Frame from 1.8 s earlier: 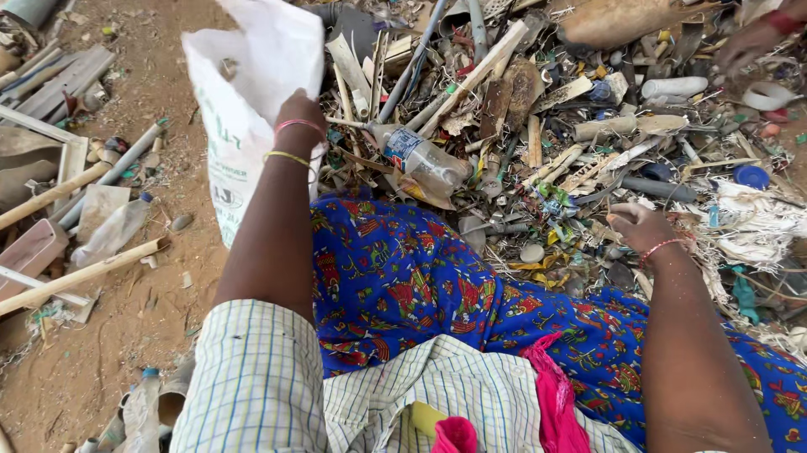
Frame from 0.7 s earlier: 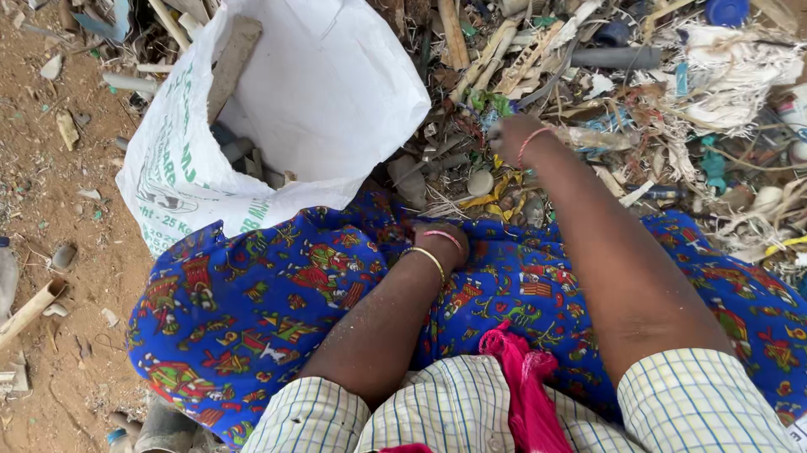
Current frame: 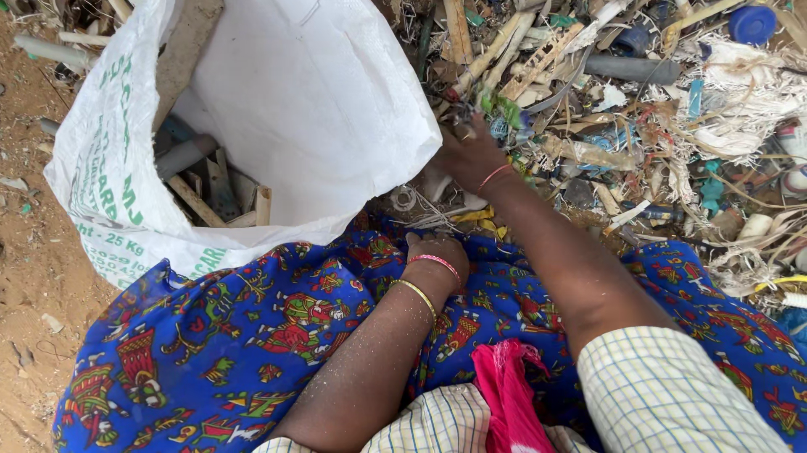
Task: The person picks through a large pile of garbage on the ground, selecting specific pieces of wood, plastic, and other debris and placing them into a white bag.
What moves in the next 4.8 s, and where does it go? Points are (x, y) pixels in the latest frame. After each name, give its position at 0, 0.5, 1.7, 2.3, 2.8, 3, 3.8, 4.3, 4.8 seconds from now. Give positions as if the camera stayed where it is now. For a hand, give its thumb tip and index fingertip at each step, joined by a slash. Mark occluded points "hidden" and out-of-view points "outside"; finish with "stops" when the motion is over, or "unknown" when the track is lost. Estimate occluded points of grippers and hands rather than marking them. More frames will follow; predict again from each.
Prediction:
left hand: (456, 272)/(449, 251) (464, 303)/(463, 291) (451, 262)/(446, 259) (464, 256)/(461, 251) (475, 244)/(470, 248) (478, 242)/(472, 243) (491, 242)/(486, 230) (471, 242)/(465, 239) (447, 193)/(446, 185)
right hand: (449, 165)/(430, 161) (542, 102)/(544, 55) (446, 257)/(425, 235) (626, 78)/(633, 76) (533, 144)/(532, 145) (534, 123)/(535, 121) (611, 147)/(612, 156) (613, 64)/(625, 35) (446, 244)/(454, 233)

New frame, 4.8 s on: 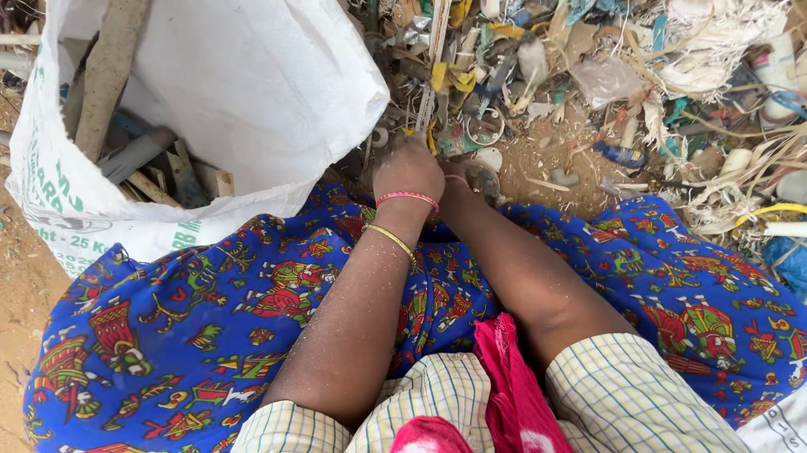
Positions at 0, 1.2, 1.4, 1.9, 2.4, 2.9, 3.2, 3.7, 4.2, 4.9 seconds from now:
long white plastic strip: (432, 69) (503, 99) (532, 78) (470, 85) (512, 107) outside (745, 106) (503, 99) (559, 71) (610, 1)
flat grey-green plastic scrap: hidden hidden hidden hidden hidden outside (708, 103) (494, 102) (457, 58) (354, 11)
left hand: (420, 155)/(419, 149) (439, 168)/(430, 163) (450, 171)/(432, 162) (452, 175)/(431, 170) (437, 153)/(431, 137) (453, 131)/(449, 119) (463, 127)/(446, 113) (500, 136)/(485, 87) (450, 93)/(451, 90) (366, 35)/(382, 24)
right hand: (426, 212)/(433, 202) (517, 84)/(531, 67) (550, 64)/(563, 48) (455, 109)/(480, 86) (491, 84)/(501, 41) outside (782, 23)/outside (517, 50)/(507, 29) (576, 13)/(559, 5) outside

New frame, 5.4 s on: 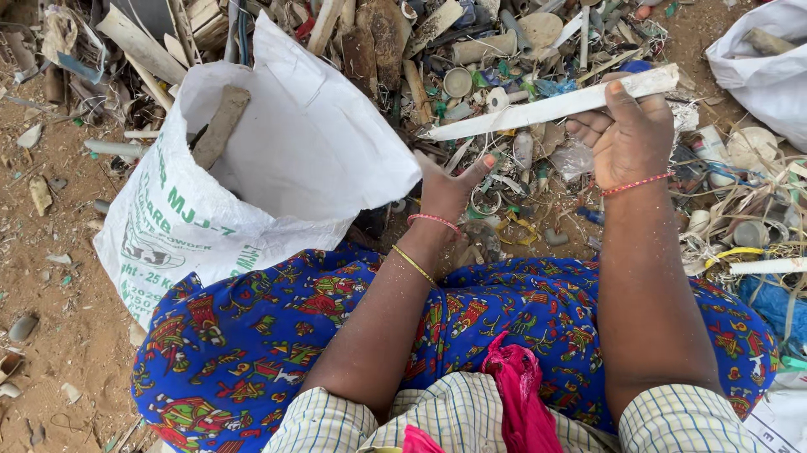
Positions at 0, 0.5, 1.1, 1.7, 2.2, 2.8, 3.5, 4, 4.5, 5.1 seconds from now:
long white plastic strip: (555, 106) (562, 129) (546, 153) (474, 144) (476, 157) (465, 156) (617, 96) (402, 144) (232, 182) (232, 182)
white plastic tap fitting: (502, 99) (502, 99) (502, 99) (502, 99) (502, 99) (502, 99) (502, 99) (502, 99) (502, 99) (521, 192)
left hand: (491, 154)/(421, 138) (473, 145)/(488, 161) (469, 139)/(480, 117) (444, 127)/(469, 122) (457, 133)/(480, 133) (475, 148)/(477, 140) (502, 175)/(463, 131) (483, 221)/(457, 189) (488, 212)/(464, 179) (483, 216)/(459, 191)
right hand: (617, 85)/(613, 80) (584, 120)/(576, 122) (611, 174)/(623, 172) (535, 123)/(550, 150) (539, 142)/(536, 150) (696, 70)/(646, 108) (585, 110)/(587, 99) (353, 166)/(362, 131) (540, 115)/(531, 96) (540, 199)/(523, 196)

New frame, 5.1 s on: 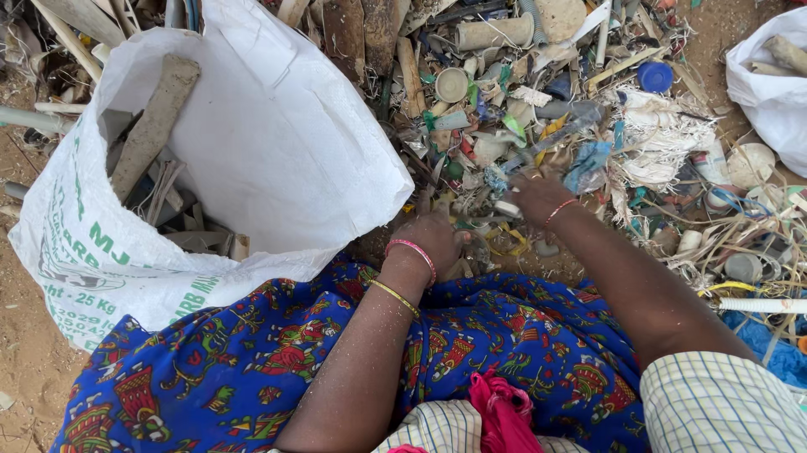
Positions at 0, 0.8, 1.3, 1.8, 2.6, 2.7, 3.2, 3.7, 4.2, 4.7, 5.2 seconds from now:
crumpled blue plastic scrap: (588, 165) (588, 165) (582, 169) (529, 178) (535, 218) (543, 200) (546, 181) (497, 219) (574, 161) (526, 195) (510, 155)
flat brown shard: hidden hidden hidden hidden hidden hidden (484, 154) (490, 187) (469, 139) (523, 154) (375, 90)
white plastic tap fitting: (507, 208) (500, 245) (494, 215) (518, 209) (448, 224) (446, 228) (447, 276) (453, 264) (458, 252) (490, 269) (331, 238)
left hand: (465, 236)/(439, 202) (502, 204)/(497, 172) (479, 197)/(451, 176) (473, 193)/(444, 176) (468, 201)/(447, 179) (468, 197)/(447, 178) (471, 181)/(456, 163) (474, 200)/(478, 175) (443, 175)/(444, 167) (472, 181)/(478, 155) (331, 132)/(328, 109)
right hand: (523, 203)/(506, 198) (519, 198)/(509, 193) (539, 199)/(571, 151) (519, 188)/(509, 179) (536, 204)/(561, 191) (543, 186)/(557, 173) (569, 152)/(556, 133) (525, 188)/(501, 181) (601, 136)/(601, 123) (502, 187)/(513, 165) (510, 157)/(522, 138)

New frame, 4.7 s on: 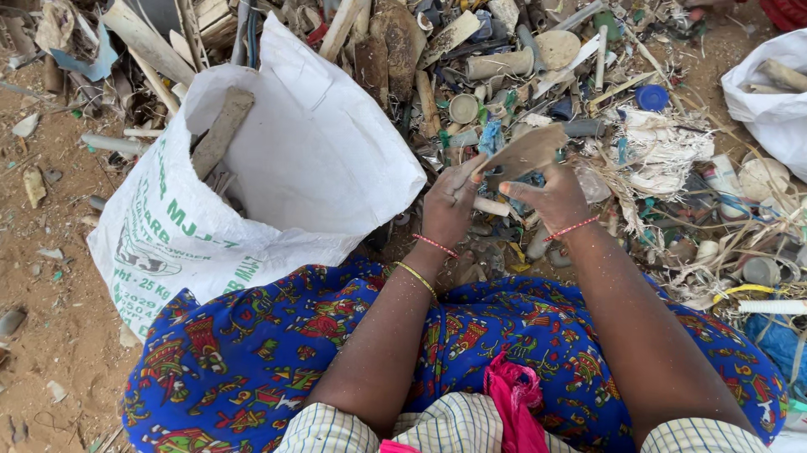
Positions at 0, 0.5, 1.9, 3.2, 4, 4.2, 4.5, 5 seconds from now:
crumpled blue plastic scrap: (530, 189) (511, 158) (604, 153) hidden outside stops
flat brown shard: (525, 152) (396, 93) hidden hidden (209, 202) stops
white plastic tap fitting: (487, 205) (384, 160) (457, 163) outside hidden hidden hidden hidden
small greyish plastic bottle: (538, 243) (538, 243) (538, 243) (538, 243) (538, 243) (545, 227) (556, 200) outside
left hand: (480, 176)/(485, 154) (359, 129)/(357, 113) (434, 165)/(448, 110) (495, 177)/(490, 156) (473, 195)/(473, 184) (478, 200)/(477, 189) (483, 200)/(480, 190) (488, 196)/(485, 186)
right hand: (509, 187)/(519, 169) (515, 159)/(526, 144) (608, 149)/(609, 116) outside (530, 238)/(553, 234) (528, 251)/(550, 249) (552, 193)/(553, 187) (789, 242)/outside

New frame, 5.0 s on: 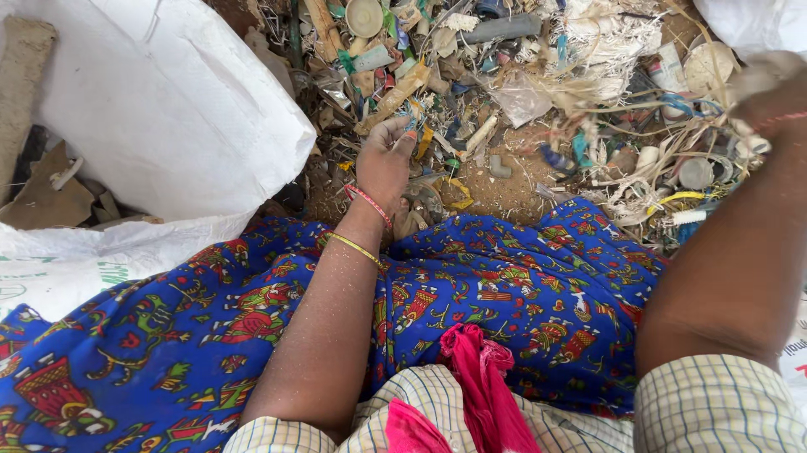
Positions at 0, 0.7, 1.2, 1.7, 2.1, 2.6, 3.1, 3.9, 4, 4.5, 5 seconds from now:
short cream pipe piece: (480, 133) (480, 133) (480, 133) (441, 158) (410, 149) (408, 131) (422, 134) (396, 117) (388, 118) (399, 128) (407, 99)
small greyish plastic bottle: (757, 78) (726, 175) stops
small beige pipe fragment: hidden hidden hidden hidden (484, 137) (492, 94) (464, 137) hidden hidden hidden hidden
small grey pipe elbow: (498, 167) (498, 167) (498, 167) (498, 167) (498, 167) (498, 167) (498, 167) (463, 146) (457, 142) (423, 121) hidden
flat tan stick: (396, 97) (396, 97) (396, 97) (396, 97) (396, 97) (396, 97) (396, 97) (396, 97) (396, 97) (396, 97) (458, 26)
left hand: (412, 133)/(407, 121) (409, 135)/(403, 122) (407, 136)/(399, 125) (437, 173)/(430, 140) (421, 153)/(401, 151) (421, 138)/(403, 116) (439, 138)/(429, 119) (407, 116)/(407, 133) (404, 119)/(399, 128) (416, 134)/(417, 122) (397, 120)/(402, 112)
right hand: (697, 141)/(715, 106) (592, 109)/(583, 110) (534, 178)/(536, 166) (454, 151)/(450, 150) (494, 168)/(486, 155) (480, 112)/(478, 107) (461, 147)/(463, 133) (508, 207)/(489, 186) (508, 197)/(497, 182) (431, 145)/(420, 110) (416, 52)/(442, 8)

